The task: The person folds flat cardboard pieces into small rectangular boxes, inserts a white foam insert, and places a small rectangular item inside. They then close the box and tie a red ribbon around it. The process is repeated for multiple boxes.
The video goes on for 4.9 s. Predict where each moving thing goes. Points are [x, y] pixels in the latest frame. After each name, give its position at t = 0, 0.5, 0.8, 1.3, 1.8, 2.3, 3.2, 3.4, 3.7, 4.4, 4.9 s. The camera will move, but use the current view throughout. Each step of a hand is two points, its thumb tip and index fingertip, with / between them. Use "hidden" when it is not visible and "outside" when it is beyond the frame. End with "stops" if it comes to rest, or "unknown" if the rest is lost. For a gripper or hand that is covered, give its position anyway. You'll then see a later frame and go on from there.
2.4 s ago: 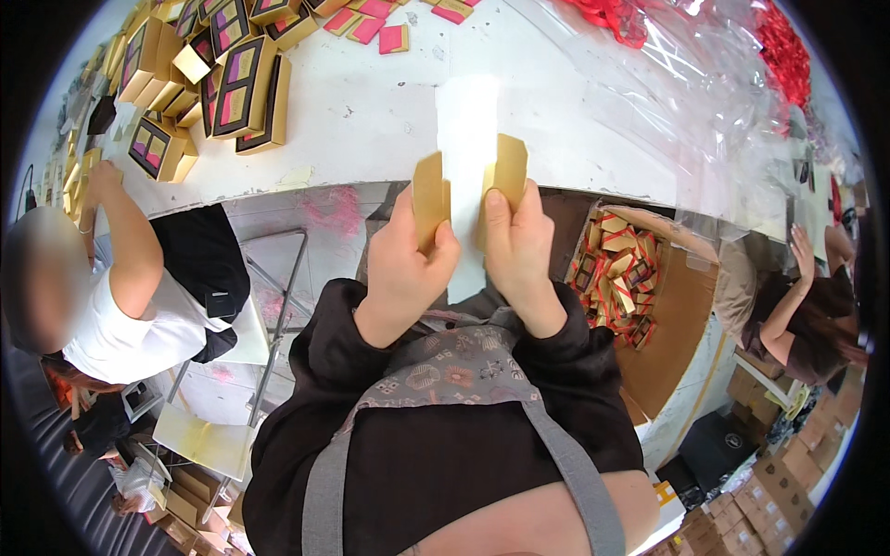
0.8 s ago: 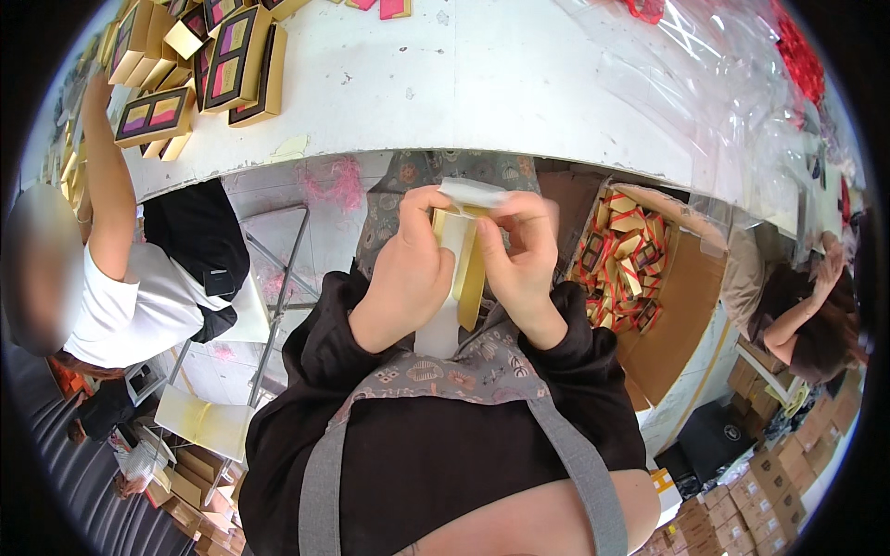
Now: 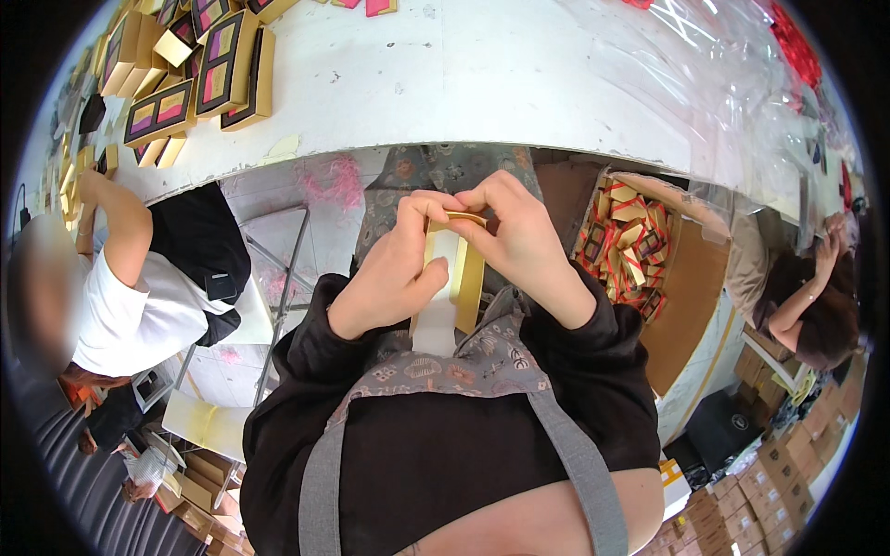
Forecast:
gold folding cardboard tray: [451, 278] [444, 287] [443, 286] [440, 246] [469, 152] [457, 235] [464, 292] [467, 293] [465, 301] hidden hidden
left hand: [437, 255]/[444, 210] [426, 244]/[441, 183] [424, 240]/[451, 210] [397, 176]/[404, 146] [426, 182]/[397, 118] [429, 212]/[441, 171] [452, 264]/[466, 225] [454, 282]/[475, 231] [454, 245]/[459, 224] [92, 101]/[100, 64] [391, 62]/[371, 6]
right hand: [461, 223]/[466, 202] [454, 234]/[452, 194] [469, 246]/[462, 224] [452, 197]/[451, 154] [500, 161]/[539, 84] [472, 177]/[461, 172] [471, 255]/[471, 248] [476, 259]/[477, 239] [491, 259]/[486, 251] outside unknown

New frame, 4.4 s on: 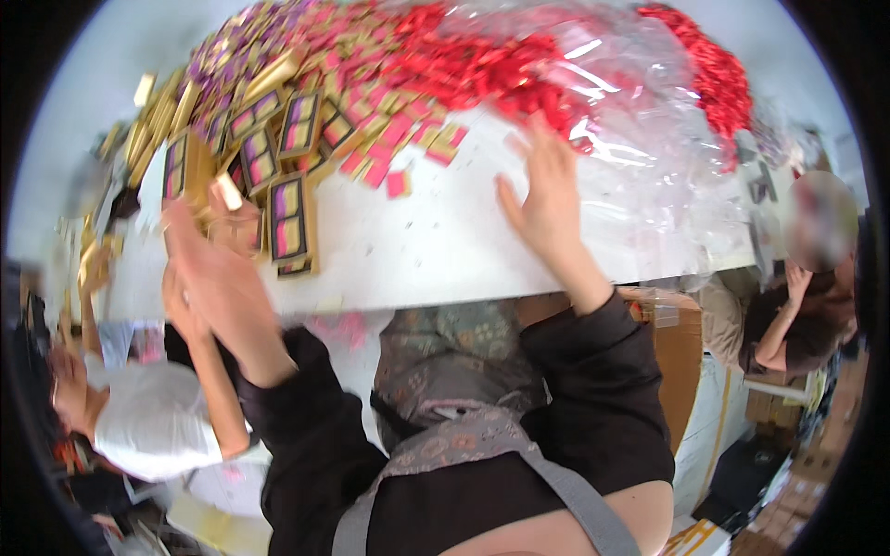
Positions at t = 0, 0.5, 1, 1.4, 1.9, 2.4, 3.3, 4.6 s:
gold box with chocolates: [289, 220] [289, 220] [282, 223] [332, 199] [391, 162] [465, 237] [439, 271] [469, 363]
clear plastic sleeve: hidden [516, 35] [282, 336] [275, 258] [280, 291] [312, 205] [333, 234] [468, 359]
left hand: [191, 231]/[184, 189] [419, 253]/[401, 202] [242, 350]/[245, 283] [230, 282]/[267, 220] [266, 315]/[263, 259] [262, 208]/[285, 184] [265, 252]/[292, 196] [471, 343]/[463, 314]
right hand: [504, 179]/[517, 137] [512, 72]/[546, 29] [275, 272]/[276, 196] [370, 227]/[385, 179] [409, 196]/[404, 142] [481, 264]/[471, 235] [439, 300]/[458, 263] [482, 304]/[475, 302]

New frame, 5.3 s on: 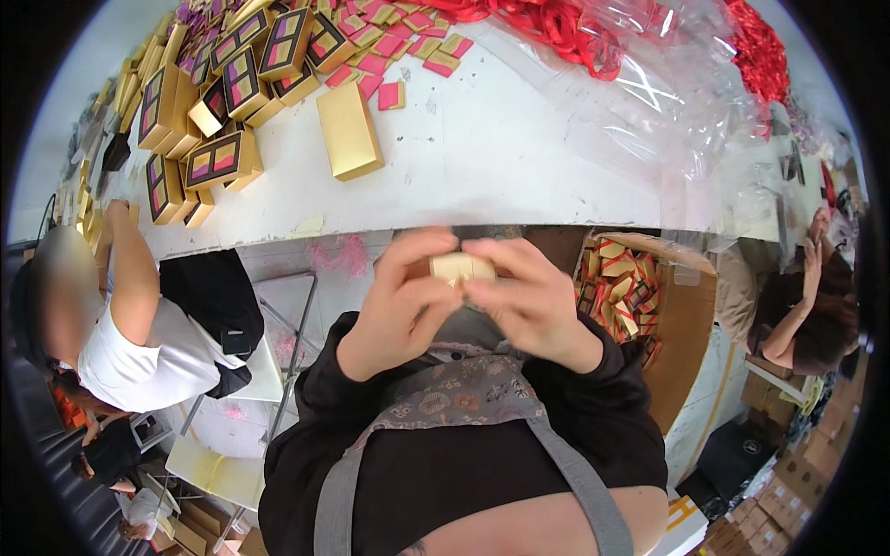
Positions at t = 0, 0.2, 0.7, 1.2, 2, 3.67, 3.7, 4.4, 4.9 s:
gold box with chocolates: [462, 271] [394, 268] [389, 224] [399, 230] [397, 122] [378, 180] [378, 179] [347, 183] [355, 154]
clear plastic sleeve: [462, 271] [394, 271] [389, 224] [399, 230] [398, 121] [379, 180] [378, 178] [348, 182] [356, 153]
red ribbon loop: hidden hidden [451, 1] outside outside [388, 160] [386, 160] [376, 133] [371, 116]
left hand: [458, 306]/[449, 269] [392, 237]/[398, 192] [385, 201]/[369, 171] [398, 208]/[381, 173] [392, 87]/[381, 52] [317, 118]/[367, 94] [320, 119]/[366, 93] [341, 154]/[294, 56] [303, 93]/[334, 72]
right hand: [479, 297]/[465, 279] [438, 353]/[433, 349] [449, 9]/[456, 5] outside outside [425, 211]/[423, 193] [428, 212]/[425, 192] [415, 238]/[407, 194] [416, 218]/[406, 211]

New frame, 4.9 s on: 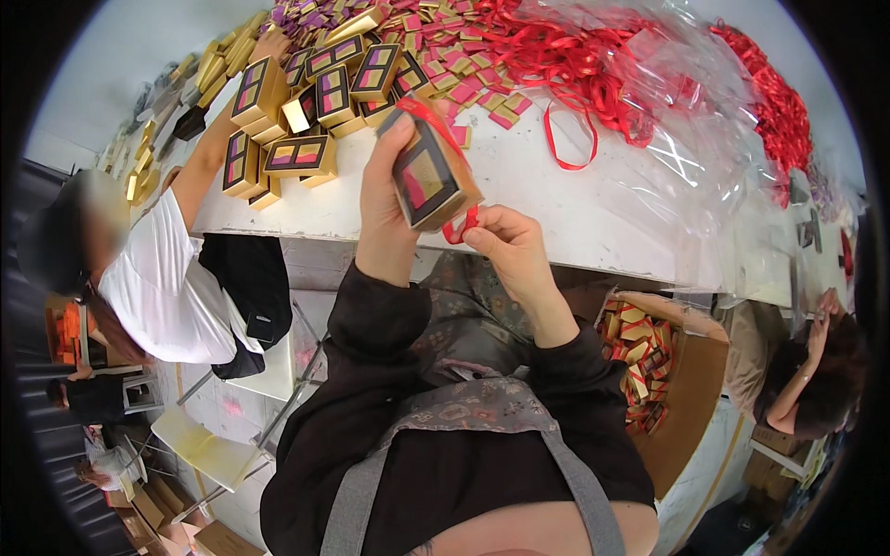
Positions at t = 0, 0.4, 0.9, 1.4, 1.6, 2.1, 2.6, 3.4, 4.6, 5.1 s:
gold box with chocolates: [431, 172] [426, 166] [631, 323] hidden hidden hidden hidden hidden hidden hidden
clear plastic sleeve: [431, 172] [426, 166] [631, 323] hidden hidden hidden hidden hidden hidden hidden
red ribbon loop: [448, 146] [424, 136] [630, 306] hidden hidden hidden hidden hidden hidden hidden
pile of clear plastic sleeves: [695, 139] [695, 139] [695, 139] [695, 139] [695, 139] [714, 189] [648, 8] [580, 76] stops
left hand: [401, 114]/[424, 105] [418, 147]/[373, 134] [517, 253]/[500, 196] [453, 189]/[426, 149] [564, 235]/[560, 175] [667, 192]/[656, 191] outside/[628, 0] [606, 233]/[610, 146] [596, 136]/[639, 104] [586, 271]/[636, 242]
right hand: [468, 236]/[461, 229] [488, 215]/[470, 209] [644, 348]/[666, 315] [626, 198]/[634, 169] [591, 199]/[599, 166] [772, 265]/[775, 278] [670, 20]/[667, 14] [762, 226]/[770, 236] [798, 293]/[786, 283] [579, 314]/[599, 315]

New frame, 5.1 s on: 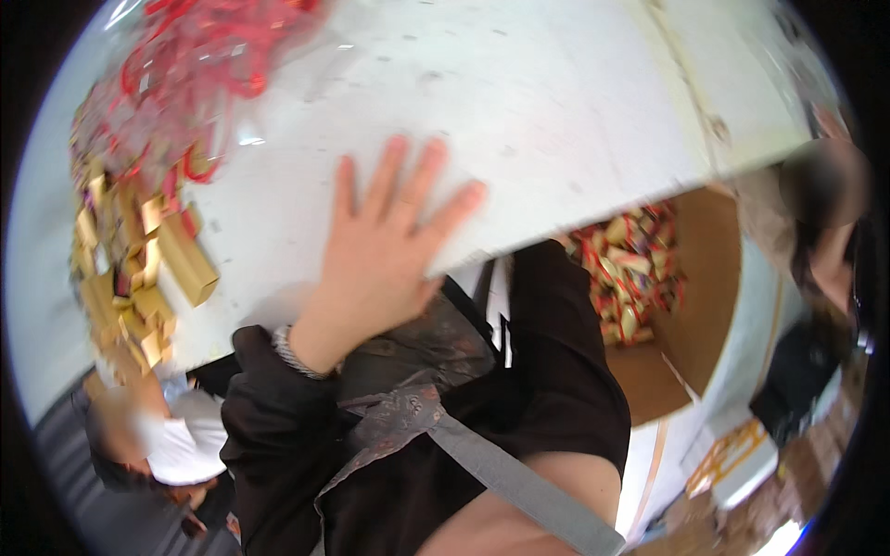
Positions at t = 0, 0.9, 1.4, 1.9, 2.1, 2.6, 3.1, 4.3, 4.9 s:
gold box with chocolates: [186, 259] [186, 259] [236, 278] [293, 317] [264, 329] [237, 365] [255, 377] [274, 401] [194, 438]
clear plastic sleeve: hidden [229, 422] [176, 351] [187, 309] [166, 323] [256, 370] [260, 371] [280, 393] [197, 434]
left hand: [428, 268]/[484, 189] [207, 434]/[189, 386] [156, 365]/[146, 333] [147, 336]/[144, 284] [132, 348]/[122, 299] [193, 331]/[218, 279] [246, 363]/[196, 330] [290, 379]/[245, 350] [192, 452]/[170, 414]
right hand: [528, 222]/[557, 209] [258, 381]/[201, 372] [271, 267]/[255, 274] [331, 294]/[308, 287] [316, 326]/[293, 303] [259, 418]/[225, 352] [247, 350]/[237, 313] [262, 365]/[253, 348] [204, 312]/[179, 317]

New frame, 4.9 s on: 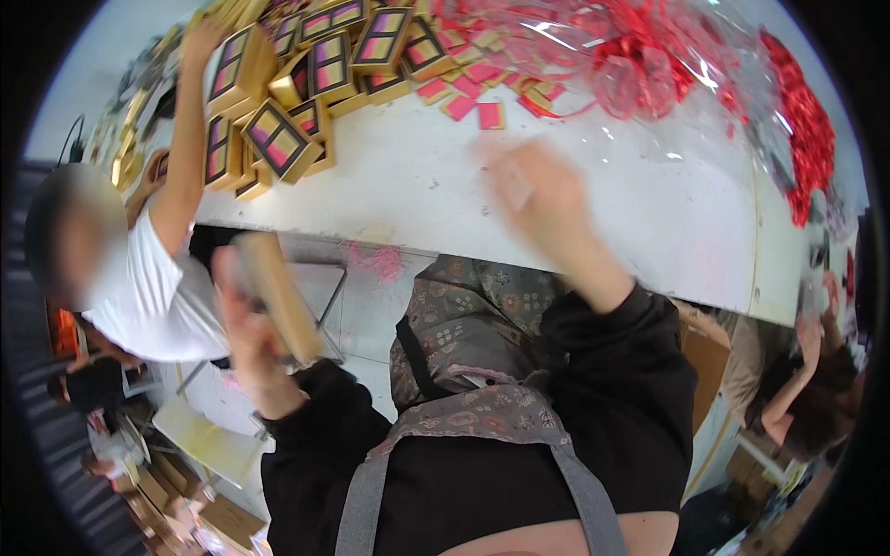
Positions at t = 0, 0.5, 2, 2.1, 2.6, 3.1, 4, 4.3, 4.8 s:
gold box with chocolates: [275, 297] [306, 259] [406, 222] [413, 220] [415, 235] [445, 233] [445, 214] [457, 255] hidden
gold box with chocolates: [281, 140] [281, 140] [281, 140] [281, 140] [281, 140] [281, 140] [281, 140] [281, 140] [291, 120]
clear plastic sleeve: [275, 297] [308, 254] [405, 215] [413, 214] [416, 229] [433, 224] [436, 209] [455, 251] hidden
red ribbon loop: hidden [622, 62] [425, 234] [423, 218] [440, 214] [442, 199] [433, 177] [450, 223] hidden
left hand: [259, 313]/[239, 249] [257, 256]/[262, 205] [347, 148]/[390, 144] [346, 151]/[392, 151] [402, 176]/[400, 144] [400, 174]/[420, 139] [403, 176]/[374, 160] [447, 236]/[406, 212] [345, 161]/[324, 129]
right hand: [510, 188]/[497, 170] outside [466, 295]/[466, 273] [465, 283]/[463, 267] [447, 301]/[455, 243] [473, 277]/[462, 265] [489, 259]/[468, 254] [479, 299]/[515, 248] [694, 284]/[716, 265]

